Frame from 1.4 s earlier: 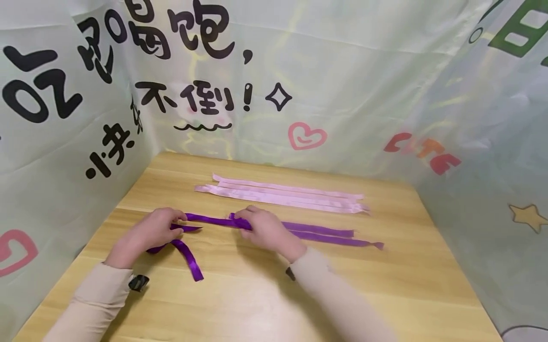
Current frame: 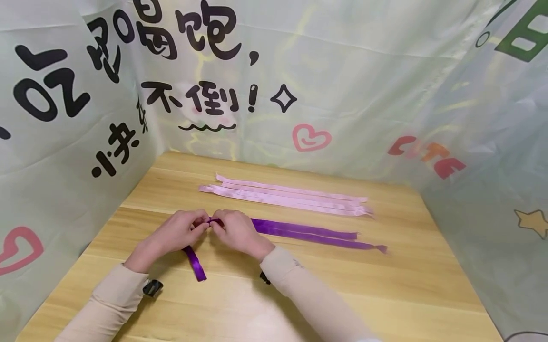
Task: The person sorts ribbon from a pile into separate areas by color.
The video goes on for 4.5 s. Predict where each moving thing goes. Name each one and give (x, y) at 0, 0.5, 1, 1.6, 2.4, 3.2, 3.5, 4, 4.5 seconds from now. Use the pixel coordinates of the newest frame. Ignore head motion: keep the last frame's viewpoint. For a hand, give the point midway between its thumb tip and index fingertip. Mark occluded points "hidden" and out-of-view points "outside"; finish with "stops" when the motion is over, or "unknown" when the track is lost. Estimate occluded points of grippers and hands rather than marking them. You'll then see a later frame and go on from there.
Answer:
purple satin ribbon: (187, 247) (192, 249) (221, 222) (226, 223) (206, 239) (245, 227) (247, 227) (249, 225) (250, 223)
left hand: (211, 228) (217, 229) (219, 229) (222, 229) (230, 216) (250, 205) (253, 209) (251, 221) (257, 218)
right hand: (215, 224) (233, 217) (258, 212) (285, 206) (302, 215) (255, 229) (251, 223) stops

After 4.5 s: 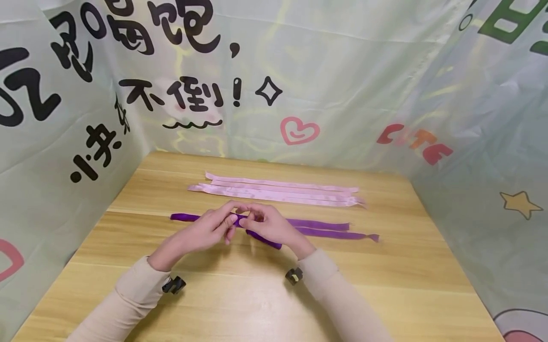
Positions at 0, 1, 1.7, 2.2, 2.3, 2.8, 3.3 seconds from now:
purple satin ribbon: (239, 220) (250, 222) (260, 223) (268, 224) (269, 225) (269, 227) (271, 231)
left hand: (246, 215) (240, 224) (234, 223) (226, 222) (225, 219) (217, 225) (211, 229)
right hand: (243, 219) (266, 219) (300, 224) (321, 227) (323, 229) (332, 238) (339, 241)

